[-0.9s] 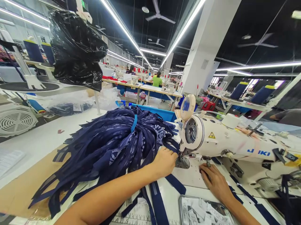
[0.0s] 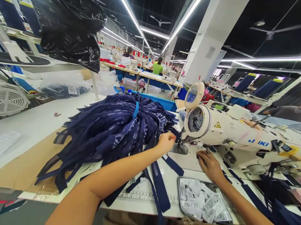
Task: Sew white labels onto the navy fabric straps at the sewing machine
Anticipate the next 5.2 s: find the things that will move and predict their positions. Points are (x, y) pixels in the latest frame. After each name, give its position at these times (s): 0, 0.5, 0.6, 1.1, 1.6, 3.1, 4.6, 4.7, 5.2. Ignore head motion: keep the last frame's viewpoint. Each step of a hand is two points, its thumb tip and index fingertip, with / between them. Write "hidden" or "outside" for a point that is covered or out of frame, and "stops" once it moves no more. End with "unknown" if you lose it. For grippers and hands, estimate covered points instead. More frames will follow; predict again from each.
left hand: (172, 141)/(176, 140) (177, 140)/(180, 139) (177, 137)/(180, 136) (182, 128)/(184, 126) (207, 133)/(209, 127) (185, 139)/(187, 143) (209, 77)/(208, 84) (203, 76)/(201, 86) (176, 139)/(178, 137)

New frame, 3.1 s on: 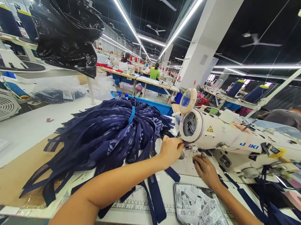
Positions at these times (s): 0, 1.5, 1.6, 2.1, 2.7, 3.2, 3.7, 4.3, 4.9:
left hand: (181, 143)/(183, 148) (201, 84)/(201, 90) (196, 83)/(195, 92) (172, 144)/(175, 142) (185, 181)/(177, 178) (192, 212)/(180, 199) (171, 151)/(172, 148) (209, 184)/(204, 164) (200, 177)/(198, 164)
right hand: (196, 163)/(192, 160) (195, 162)/(192, 159) (195, 162)/(192, 159) (197, 162)/(194, 160) (196, 165)/(194, 160) (190, 160)/(188, 162) (205, 162)/(204, 167) (205, 168)/(202, 174) (198, 167)/(197, 172)

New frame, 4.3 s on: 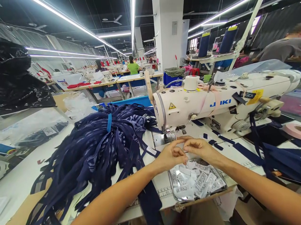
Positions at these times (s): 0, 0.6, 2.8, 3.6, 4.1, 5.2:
left hand: (190, 160)/(186, 142) (183, 156)/(182, 144) (164, 136)/(165, 137) (163, 137)/(166, 137) (163, 136)/(166, 136) (166, 142)/(169, 140)
right hand: (183, 148)/(184, 152) (178, 148)/(180, 152) (168, 134)/(166, 135) (169, 135)/(166, 136) (170, 135)/(166, 134) (177, 145)/(177, 147)

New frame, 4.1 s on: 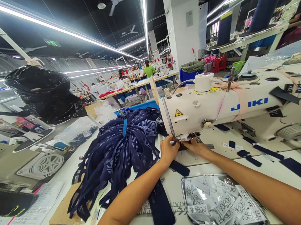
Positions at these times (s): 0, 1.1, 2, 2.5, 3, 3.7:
left hand: (176, 142)/(179, 142) (179, 149)/(182, 147) (187, 153)/(186, 156) (185, 151)/(183, 156) (182, 152)/(182, 156) (181, 155)/(180, 159)
right hand: (183, 141)/(179, 140) (192, 153)/(192, 155) (244, 151)/(250, 156) outside outside (209, 148)/(210, 146)

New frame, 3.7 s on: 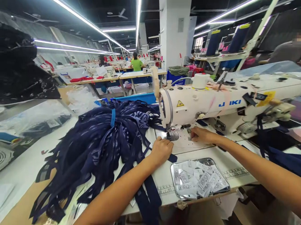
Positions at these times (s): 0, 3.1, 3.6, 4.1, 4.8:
left hand: (170, 146)/(169, 149) (168, 137)/(169, 137) stops
right hand: (193, 139)/(193, 138) (216, 151)/(209, 150) (173, 133)/(170, 136) stops

